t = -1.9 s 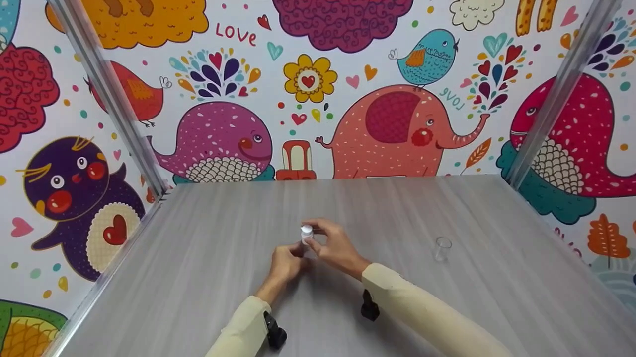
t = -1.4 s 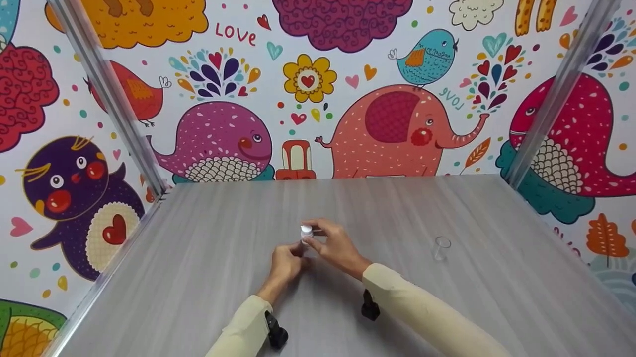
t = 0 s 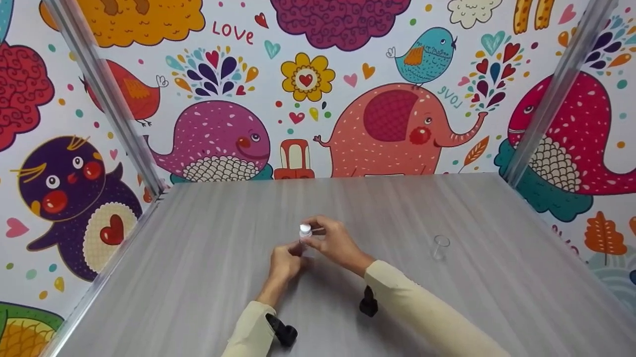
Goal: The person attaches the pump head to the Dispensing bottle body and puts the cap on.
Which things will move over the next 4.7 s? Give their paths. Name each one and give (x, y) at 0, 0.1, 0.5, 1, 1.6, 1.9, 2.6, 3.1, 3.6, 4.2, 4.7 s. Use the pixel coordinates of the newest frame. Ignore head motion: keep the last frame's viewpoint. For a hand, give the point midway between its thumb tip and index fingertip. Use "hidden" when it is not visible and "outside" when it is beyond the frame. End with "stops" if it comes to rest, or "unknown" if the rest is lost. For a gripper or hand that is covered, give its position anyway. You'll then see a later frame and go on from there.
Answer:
right hand: (302, 237) (302, 237) (314, 234) (333, 235) (356, 239) (367, 236) (396, 237) (417, 237) (433, 237) (444, 241) (438, 247)

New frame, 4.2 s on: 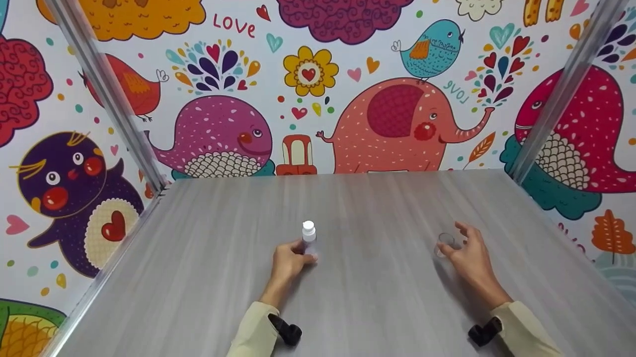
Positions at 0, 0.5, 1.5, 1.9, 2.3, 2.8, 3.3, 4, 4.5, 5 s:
clear plastic cap: (444, 244) (444, 244) (445, 243) (445, 241) (444, 239) (443, 236) (441, 231) (437, 222) (434, 217) (425, 213)
right hand: (449, 239) (442, 245) (441, 249) (441, 247) (444, 247) (443, 243) (439, 238) (435, 227) (434, 222) (427, 219)

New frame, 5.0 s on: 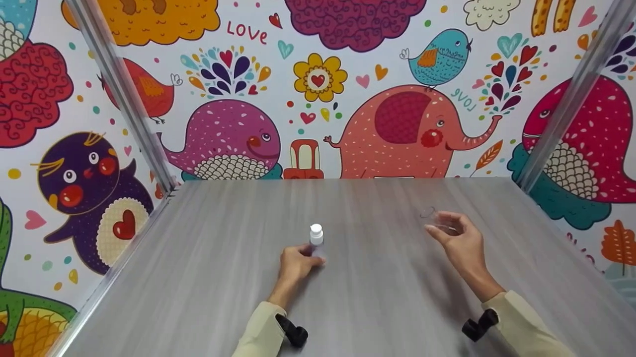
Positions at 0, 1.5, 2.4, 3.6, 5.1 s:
clear plastic cap: (431, 217) (403, 214) (387, 210) (364, 212) (328, 215)
right hand: (433, 224) (402, 219) (389, 215) (366, 215) (328, 224)

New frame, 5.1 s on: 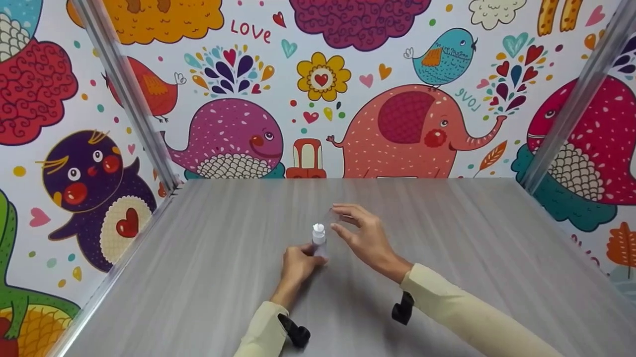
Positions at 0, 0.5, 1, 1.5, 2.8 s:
clear plastic cap: (331, 215) (325, 218) (321, 219) (319, 221) (318, 231)
right hand: (331, 224) (325, 224) (319, 224) (317, 225) (315, 234)

